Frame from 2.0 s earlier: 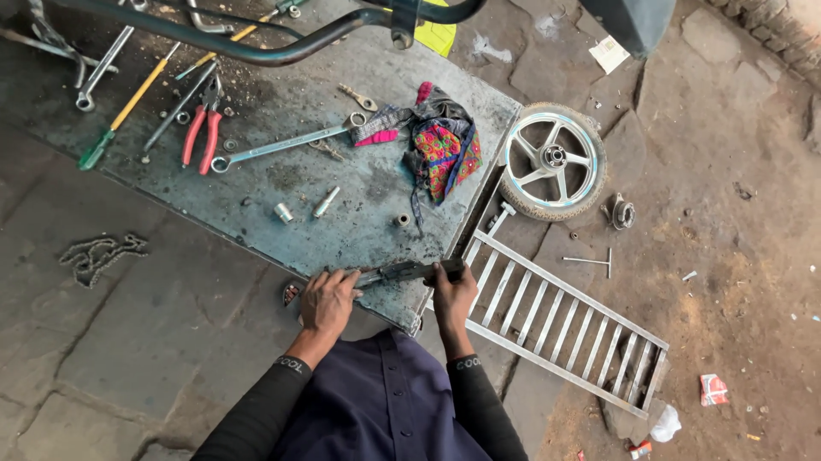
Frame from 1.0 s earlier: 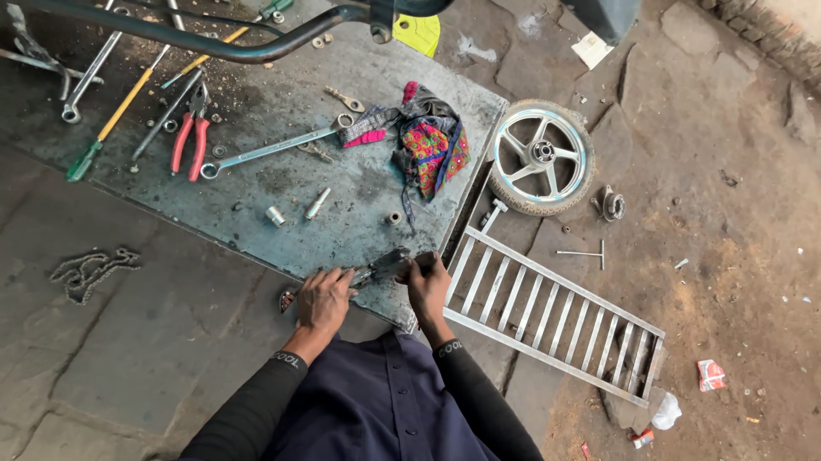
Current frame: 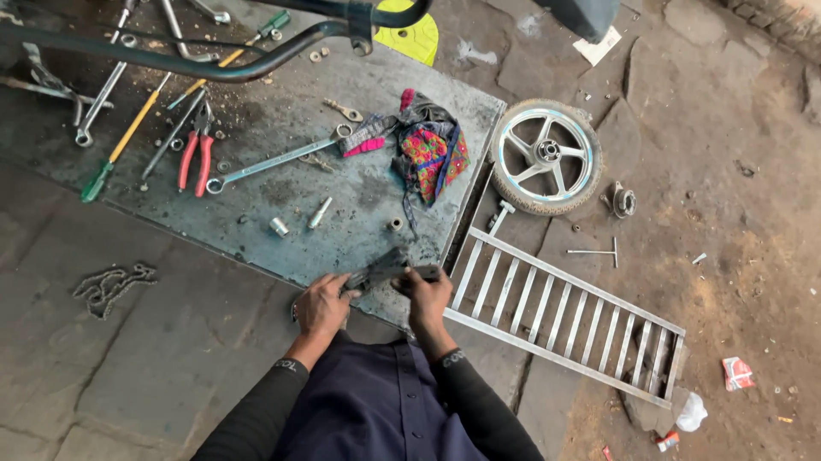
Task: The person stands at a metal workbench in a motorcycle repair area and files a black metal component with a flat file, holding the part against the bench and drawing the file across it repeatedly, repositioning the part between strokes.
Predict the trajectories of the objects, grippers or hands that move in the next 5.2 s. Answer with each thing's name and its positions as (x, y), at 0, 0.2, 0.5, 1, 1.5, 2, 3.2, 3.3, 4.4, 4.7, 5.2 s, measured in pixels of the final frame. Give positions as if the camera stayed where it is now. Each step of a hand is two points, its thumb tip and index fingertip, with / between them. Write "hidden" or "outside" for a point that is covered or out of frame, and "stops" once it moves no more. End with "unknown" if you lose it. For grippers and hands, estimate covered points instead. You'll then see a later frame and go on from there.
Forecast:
black metal component: (369, 275) (374, 281) (378, 280) (376, 279) (386, 289) (388, 273) stops
flat metal file: (408, 273) (441, 272) (438, 293) (408, 294) (375, 333) (423, 300) (403, 283) (402, 282) (400, 284) (388, 290) (395, 286)
left hand: (356, 296)/(348, 276) (363, 297)/(354, 277) (363, 299)/(357, 278) (357, 297)/(355, 280) (365, 288)/(366, 284) (369, 289)/(370, 277) (367, 282)/(361, 285) (365, 282)/(361, 285) (368, 274)/(365, 281) stops
right hand: (411, 269)/(415, 270) (451, 270)/(452, 268) (451, 304)/(455, 300) (415, 307)/(414, 298) (385, 334)/(383, 332) (413, 304)/(422, 285) (422, 285)/(429, 291) (422, 282)/(424, 288) (425, 292)/(403, 279) (407, 298)/(389, 287) (415, 292)/(402, 282)

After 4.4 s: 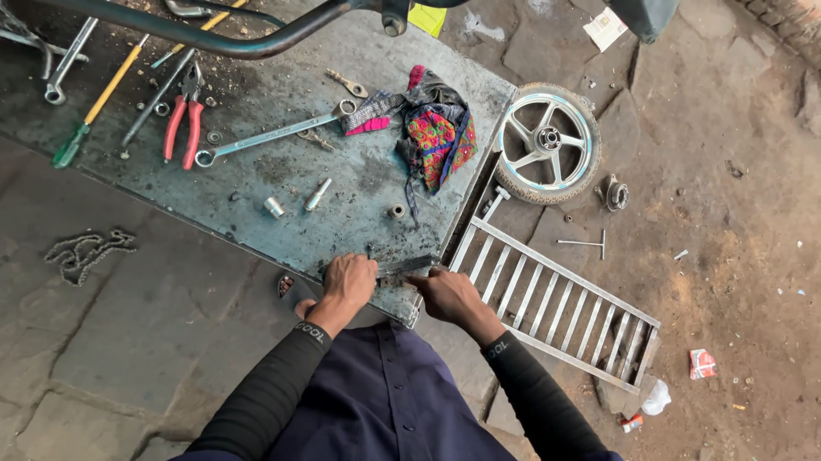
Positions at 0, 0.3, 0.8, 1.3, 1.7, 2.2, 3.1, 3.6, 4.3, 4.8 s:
left hand: (371, 265)/(366, 273) (372, 266)/(367, 272) (370, 264)/(363, 276) (371, 269)/(365, 276) (371, 267)/(366, 276) (373, 271)/(368, 276) (361, 281)/(354, 279) unknown
right hand: (430, 289)/(408, 274) (412, 295)/(393, 282) (420, 288)/(406, 277) (415, 286)/(396, 277) (414, 289)/(404, 278) (406, 295)/(403, 282) (410, 288)/(407, 272) (397, 302)/(399, 286) unknown

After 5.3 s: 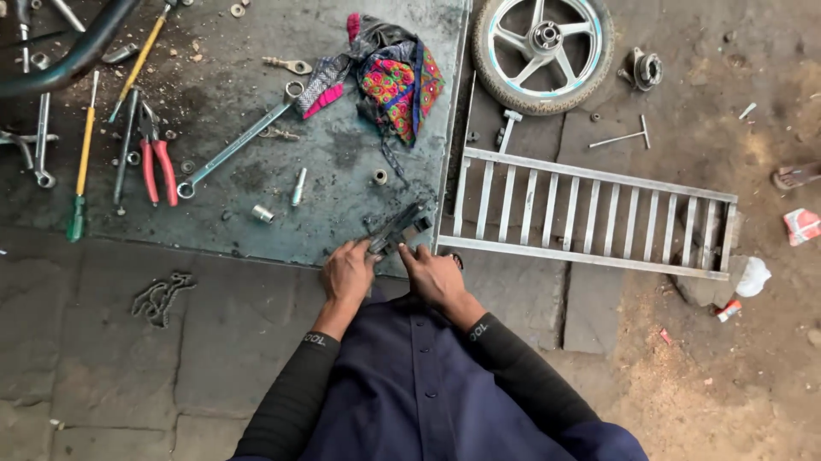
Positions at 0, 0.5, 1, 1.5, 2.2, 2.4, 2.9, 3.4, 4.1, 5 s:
black metal component: (395, 230) (388, 233) (387, 236) (370, 247) (363, 240) (363, 240) (363, 240) (362, 251) (358, 252) (355, 252)
flat metal file: (412, 239) (418, 219) (439, 233) (420, 260) (416, 265) (391, 210) (422, 253) (411, 263) (391, 258) (390, 252)
left hand: (379, 257)/(370, 241) (376, 260)/(366, 243) (359, 259)/(356, 241) (338, 242)/(345, 224) (306, 271)/(294, 264) (310, 277)/(298, 265) (341, 256)/(313, 230) (343, 243)/(311, 221) stops
right hand: (417, 272)/(405, 243) (423, 241)/(422, 219) (447, 245)/(443, 224) (429, 278)/(423, 251) (423, 280)/(417, 254) (399, 238)/(397, 200) (431, 262)/(423, 241) (421, 276)/(412, 257) (413, 269)/(407, 262) (397, 259)/(392, 250)

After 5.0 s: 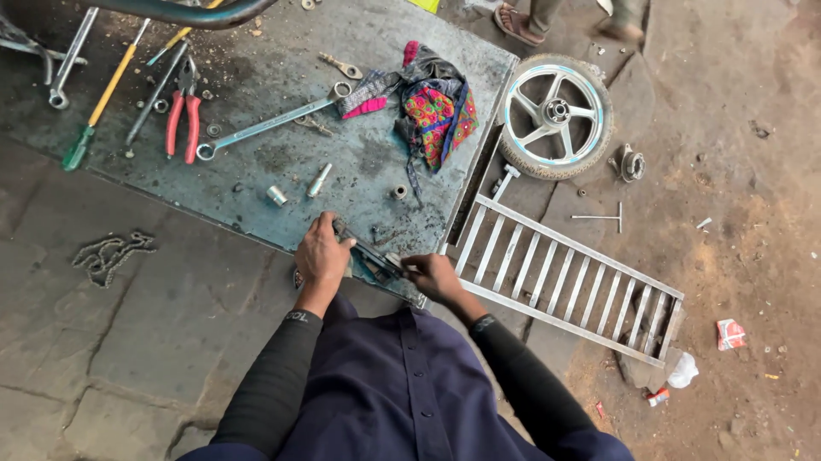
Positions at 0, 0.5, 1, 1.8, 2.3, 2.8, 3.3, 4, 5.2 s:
flat metal file: (399, 262) (422, 278) (398, 275) (390, 272) (375, 260) (367, 256) (376, 261) (384, 272) (368, 257)
right hand: (405, 271)/(401, 261) (429, 279)/(422, 266) (412, 292)/(403, 269) (404, 291)/(393, 261) (387, 281)/(378, 250) (380, 281)/(374, 251) (390, 287)/(379, 256) (404, 285)/(389, 261) (373, 274)/(372, 257)

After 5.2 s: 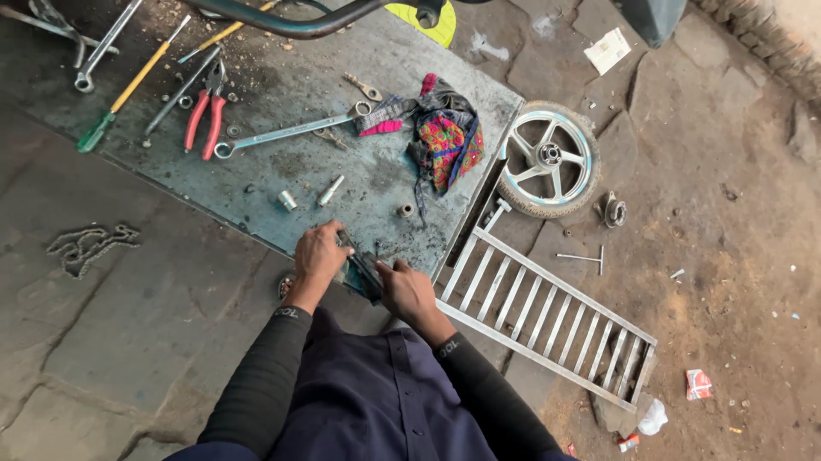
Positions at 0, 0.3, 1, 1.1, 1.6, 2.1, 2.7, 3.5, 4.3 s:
flat metal file: (373, 265) (364, 261) (401, 293) (400, 298) (400, 294) (405, 278) (422, 285) (429, 277) (449, 287)
right hand: (377, 283)/(377, 266) (367, 285)/(376, 274) (412, 295)/(398, 282) (413, 301)/(400, 284) (410, 291)/(394, 286) (419, 286)/(413, 286) (432, 300)/(424, 287) (435, 287)/(437, 272) (454, 295)/(452, 296)

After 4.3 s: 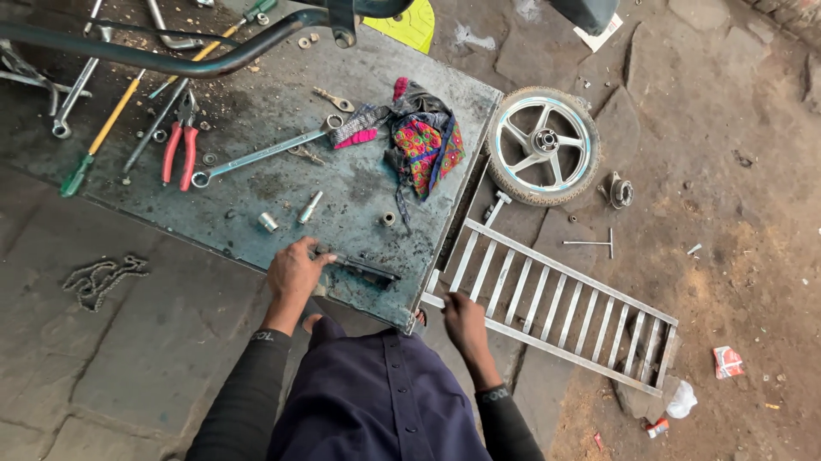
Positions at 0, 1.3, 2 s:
flat metal file: (440, 291) (472, 280) (401, 289)
left hand: (334, 260)/(313, 241) (340, 302)/(348, 285) (359, 299)/(348, 283)
right hand: (445, 299)/(445, 299) (475, 292)/(471, 282) (414, 299)/(408, 289)

